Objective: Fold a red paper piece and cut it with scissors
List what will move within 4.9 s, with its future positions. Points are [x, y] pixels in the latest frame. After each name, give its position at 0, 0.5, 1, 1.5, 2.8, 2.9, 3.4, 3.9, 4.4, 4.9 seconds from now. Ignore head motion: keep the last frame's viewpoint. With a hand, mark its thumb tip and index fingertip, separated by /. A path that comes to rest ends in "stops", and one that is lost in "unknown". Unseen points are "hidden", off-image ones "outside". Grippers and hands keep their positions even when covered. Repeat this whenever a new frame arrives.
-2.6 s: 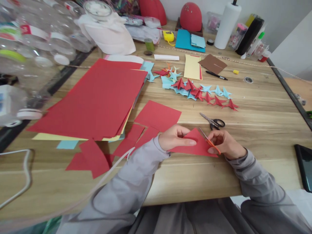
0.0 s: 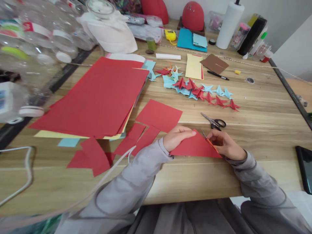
red folded paper triangle: [197, 146] [198, 149] [198, 149] [197, 149] [191, 130] [191, 130] [194, 134] [196, 122] [176, 122] [178, 121]
small orange-handled scissors: [210, 142] [209, 144] [209, 144] [209, 144] [227, 121] [226, 122] [219, 131] [221, 126] [210, 136] [206, 139]
left hand: [199, 134]/[196, 141] [200, 136]/[197, 144] [199, 135]/[195, 144] [199, 135]/[194, 144] [195, 125]/[193, 127] [195, 124]/[193, 128] [197, 128]/[191, 135] [199, 134]/[202, 132] [198, 125]/[195, 127] [200, 128]/[197, 129]
right hand: [206, 150]/[207, 144] [205, 153]/[207, 147] [204, 151]/[206, 148] [204, 151]/[206, 147] [222, 123]/[230, 122] [221, 125]/[228, 125] [212, 136]/[220, 132] [214, 130]/[220, 130] [203, 146]/[210, 132] [203, 147]/[206, 136]

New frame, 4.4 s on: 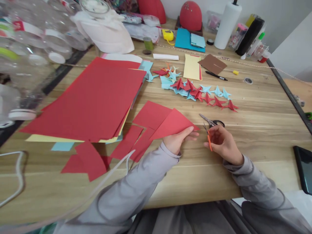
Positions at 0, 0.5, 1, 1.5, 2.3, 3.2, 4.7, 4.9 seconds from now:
red folded paper triangle: [175, 124] [176, 123] [176, 122] [176, 123] [177, 123] [175, 121] [157, 114] [160, 115]
small orange-handled scissors: [209, 138] [204, 141] [204, 141] [204, 140] [204, 140] [206, 139] [249, 122] [249, 122]
black-handled scissors: [213, 123] [213, 123] [213, 123] [213, 123] [213, 123] [213, 123] [220, 124] [238, 125]
left hand: [196, 127]/[194, 128] [198, 130]/[196, 131] [198, 130]/[195, 131] [198, 130]/[195, 130] [199, 131]/[195, 130] [197, 129]/[193, 129] [181, 118]/[176, 119] [185, 120]/[180, 122]
right hand: [202, 148]/[209, 133] [202, 148]/[205, 138] [201, 148]/[204, 138] [201, 147]/[204, 139] [201, 147]/[204, 141] [201, 147]/[204, 138] [221, 131]/[220, 126] [238, 130]/[240, 127]

